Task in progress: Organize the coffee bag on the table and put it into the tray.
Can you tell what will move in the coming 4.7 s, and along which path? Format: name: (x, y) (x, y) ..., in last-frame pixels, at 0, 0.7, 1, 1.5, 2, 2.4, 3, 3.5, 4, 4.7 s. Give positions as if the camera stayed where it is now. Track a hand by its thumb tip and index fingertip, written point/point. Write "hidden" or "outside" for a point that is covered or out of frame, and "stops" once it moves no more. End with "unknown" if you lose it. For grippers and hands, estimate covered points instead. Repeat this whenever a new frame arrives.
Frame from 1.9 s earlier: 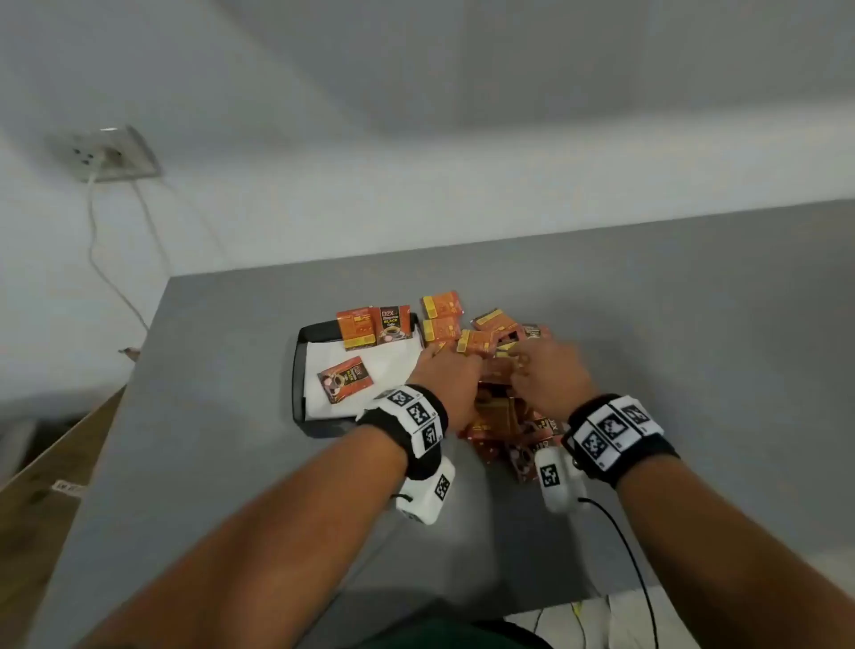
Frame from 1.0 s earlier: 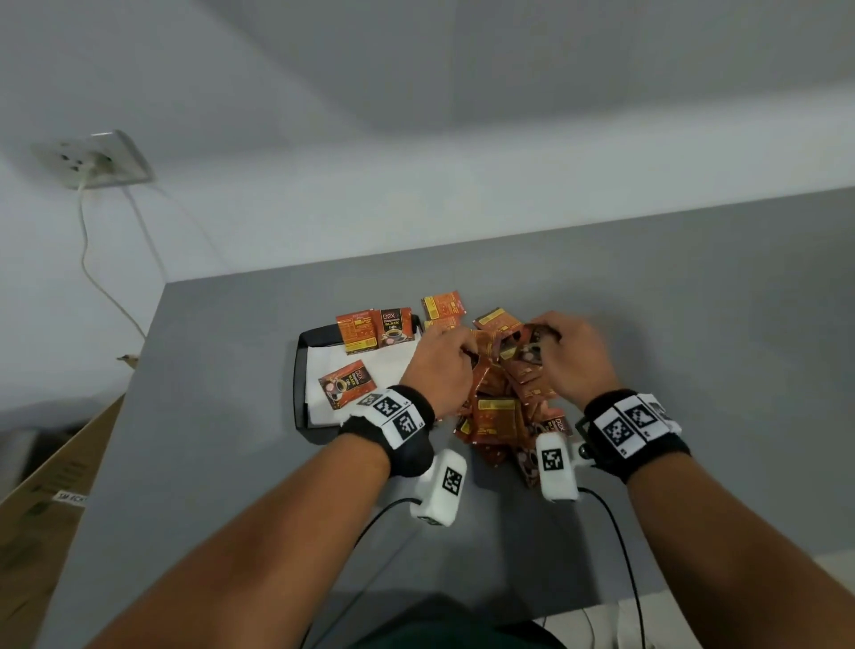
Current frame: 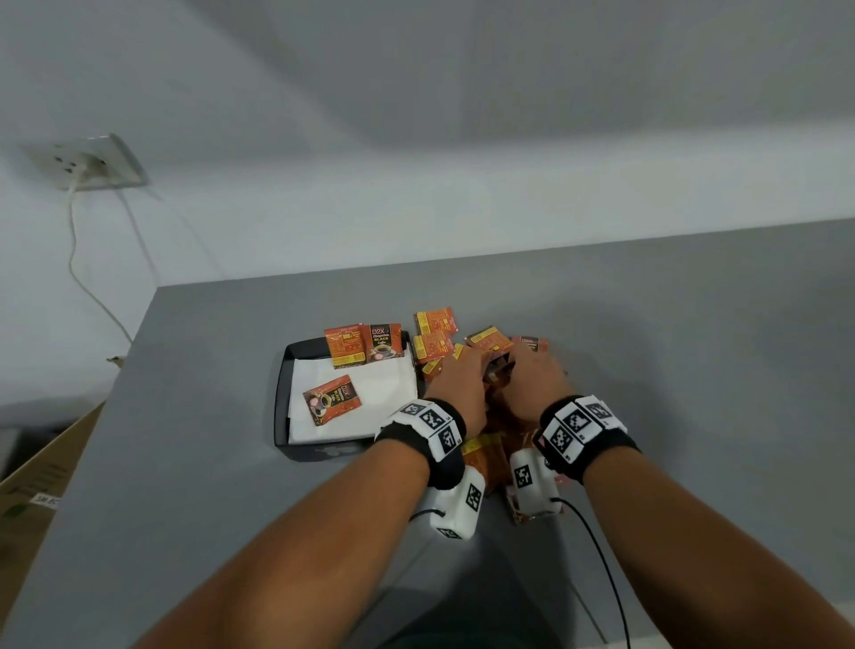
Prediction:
bunch of coffee sachets: (497, 381) (506, 379) (519, 394) (519, 394) (529, 399) (536, 402) (547, 408) (541, 420) (533, 436) (533, 434)
left hand: (477, 411)/(482, 363) (471, 388)/(488, 344) (474, 396)/(485, 347) (488, 359)/(490, 344) (499, 360)/(509, 347) (498, 408)/(512, 374) (536, 408)/(513, 368) (498, 470)/(518, 420) (479, 487)/(506, 437) (532, 448)/(529, 433)
right hand: (496, 392)/(515, 349) (529, 366)/(518, 353) (555, 346)/(543, 336) (540, 317)/(537, 339) (508, 339)/(532, 333) (522, 335)/(536, 322) (566, 415)/(575, 383) (551, 415)/(564, 379) (538, 459)/(536, 408) (539, 414)/(529, 409)

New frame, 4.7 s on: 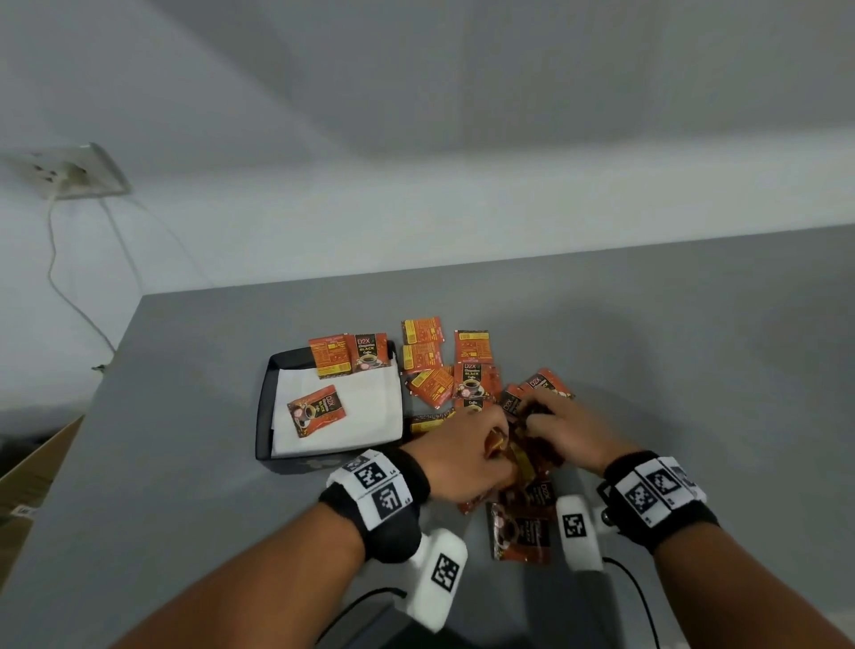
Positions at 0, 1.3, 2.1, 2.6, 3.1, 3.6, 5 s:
bunch of coffee sachets: (516, 446) (315, 429) (312, 439) stops
left hand: (513, 460)/(510, 445) (308, 445)/(324, 420) (317, 466)/(319, 412) (315, 463)/(323, 419) (377, 444)/(382, 411) (430, 444)/(444, 415) (432, 421)/(441, 404)
right hand: (522, 425)/(513, 419) (346, 442)/(335, 412) (336, 462)/(332, 402) (336, 461)/(335, 413) (448, 432)/(452, 415) (474, 470)/(464, 434) (459, 454)/(468, 429)

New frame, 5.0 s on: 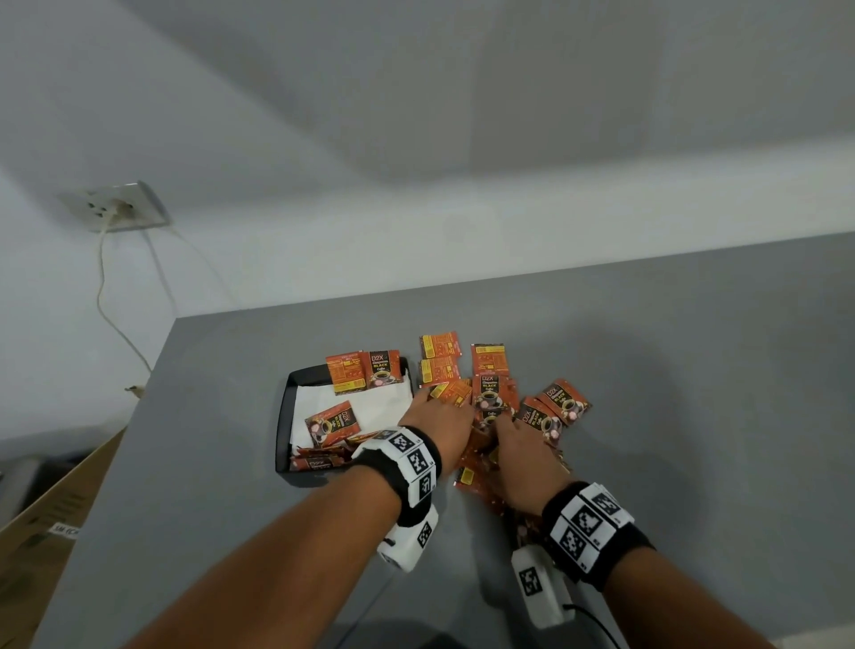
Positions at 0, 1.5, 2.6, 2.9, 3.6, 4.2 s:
bunch of coffee sachets: hidden (485, 419) (518, 419) (518, 419) (511, 407) (516, 391)
left hand: (454, 432)/(461, 416) (495, 399)/(495, 396) (495, 462)/(500, 428) (500, 505)/(511, 456) (506, 376)/(494, 364) (508, 414)/(499, 376)
right hand: (480, 464)/(489, 440) (505, 414)/(499, 402) (524, 446)/(523, 392) (526, 435)/(527, 404) (510, 428)/(507, 388) (532, 398)/(516, 372)

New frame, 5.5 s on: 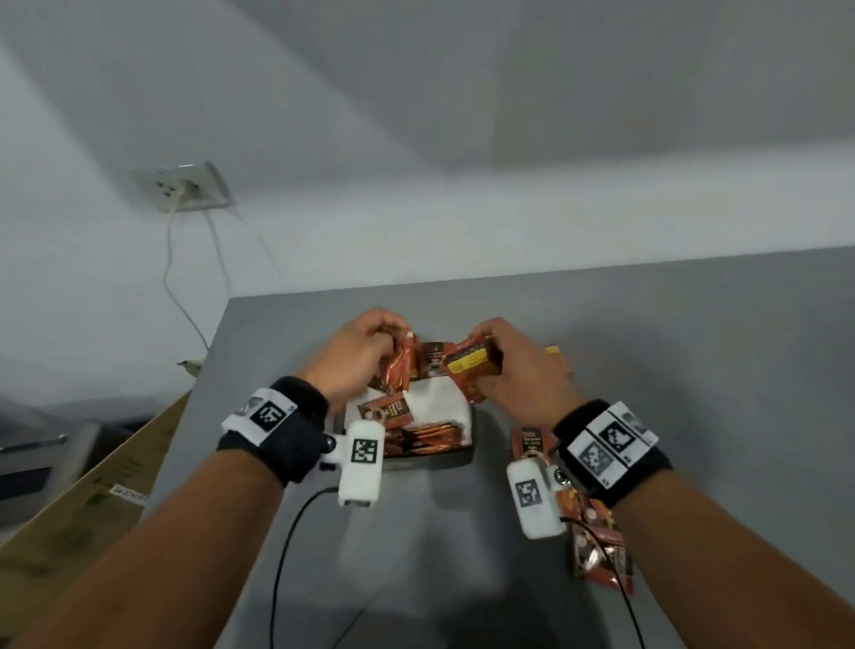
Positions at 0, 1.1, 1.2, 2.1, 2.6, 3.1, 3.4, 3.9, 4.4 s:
bunch of coffee sachets: (421, 440) (421, 440) (421, 440) (394, 445) (418, 443) stops
bunch of coffee sachets: (438, 361) (383, 427) (385, 426) (399, 432) (421, 423) (403, 427) stops
bunch of coffee sachets: hidden (593, 467) (593, 467) (593, 467) (593, 467) (593, 467) (618, 478) (611, 466) (624, 464)
left hand: (385, 346)/(408, 334) (367, 391)/(388, 383) (378, 391)/(390, 382) (395, 474)/(394, 402) (429, 448)/(419, 374) (536, 468)/(532, 478) (564, 489)/(575, 464) (582, 434)/(588, 420) (603, 482)/(611, 451)
right hand: (479, 378)/(471, 336) (382, 436)/(399, 414) (387, 434)/(403, 420) (394, 473)/(415, 420) (513, 400)/(511, 370) (560, 429)/(563, 421) (621, 437)/(618, 412) (605, 491)/(597, 457) (609, 487)/(608, 447)

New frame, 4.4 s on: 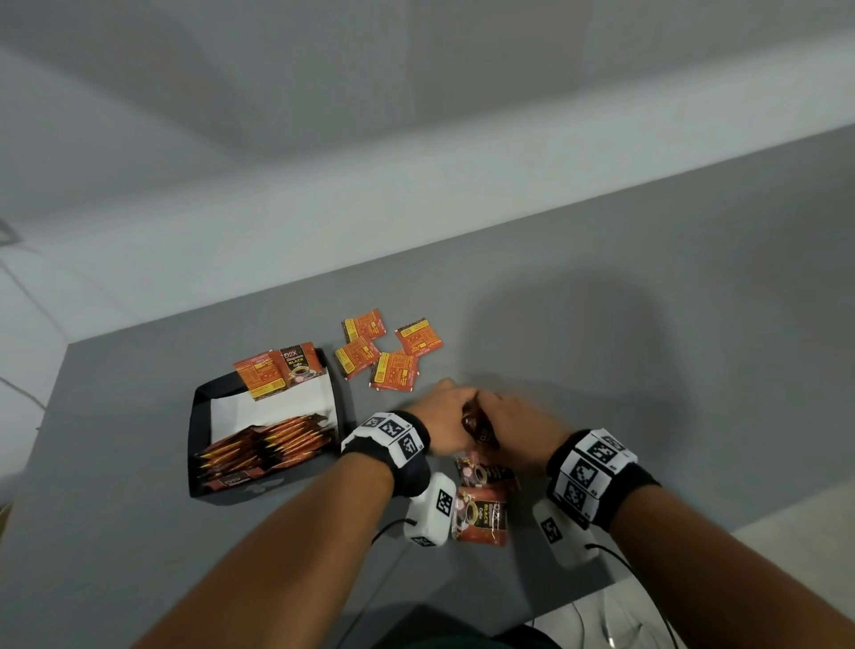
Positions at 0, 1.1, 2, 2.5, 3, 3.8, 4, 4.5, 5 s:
orange coffee sachet: (363, 327) (363, 327) (363, 327) (363, 327) (363, 327) (365, 327) (399, 336) (442, 348) hidden
orange coffee sachet: (357, 355) (357, 355) (357, 355) (357, 355) (350, 371) (346, 370) hidden hidden hidden
black and orange coffee sachet: (481, 517) (481, 517) (459, 468) hidden hidden hidden hidden hidden hidden
bunch of coffee sachets: (477, 423) (466, 423) (469, 384) hidden hidden hidden hidden hidden (425, 344)
left hand: (473, 443)/(479, 411) (423, 380)/(417, 381) (462, 484)/(466, 445) (417, 380)/(400, 337) (415, 390)/(402, 352) (407, 372)/(387, 333) (395, 365)/(380, 353) (408, 373)/(400, 361) (405, 353)/(403, 357)
right hand: (476, 446)/(474, 408) (472, 444)/(449, 394) (468, 398)/(464, 382) (420, 342)/(410, 323) (430, 356)/(422, 330) (378, 348)/(361, 332) (400, 346)/(396, 326) (442, 357)/(440, 335) (433, 334)/(412, 338)

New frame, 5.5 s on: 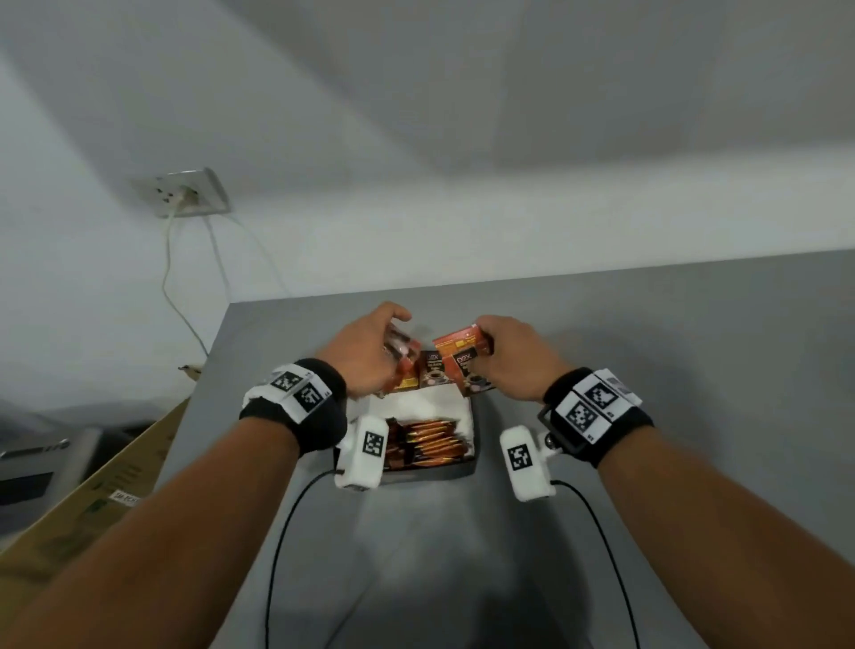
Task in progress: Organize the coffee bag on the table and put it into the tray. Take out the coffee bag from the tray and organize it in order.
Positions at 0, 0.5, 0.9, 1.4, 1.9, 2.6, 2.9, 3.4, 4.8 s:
orange coffee sachet: (406, 379) (406, 379) (406, 379) (406, 379) (400, 370) (388, 386) hidden hidden hidden
bunch of coffee sachets: (425, 455) (425, 455) (425, 455) (425, 455) (425, 455) (425, 455) (425, 455) (402, 444) (399, 438)
bunch of coffee sachets: (423, 435) (423, 435) (423, 435) (423, 435) (423, 435) (423, 435) (423, 435) (400, 426) (398, 423)
bunch of coffee sachets: (448, 353) (413, 407) (419, 418) (410, 415) stops
orange coffee sachet: (600, 422) (587, 416) (587, 416) (596, 420) (428, 356) hidden hidden hidden hidden
left hand: (394, 364)/(411, 321) (384, 408)/(401, 396) (414, 402)/(412, 391) (381, 397)/(386, 389) (368, 378)/(378, 367) (371, 376)/(385, 384) (395, 437)/(396, 392) (390, 462)/(399, 394) (402, 456)/(401, 386)
right hand: (473, 359)/(473, 356) (428, 397)/(413, 394) (423, 396)/(426, 375) (581, 441)/(611, 419) (445, 361)/(429, 363) (441, 363)/(432, 365) (402, 413)/(408, 390) (421, 455)/(407, 405) (396, 454)/(398, 388)

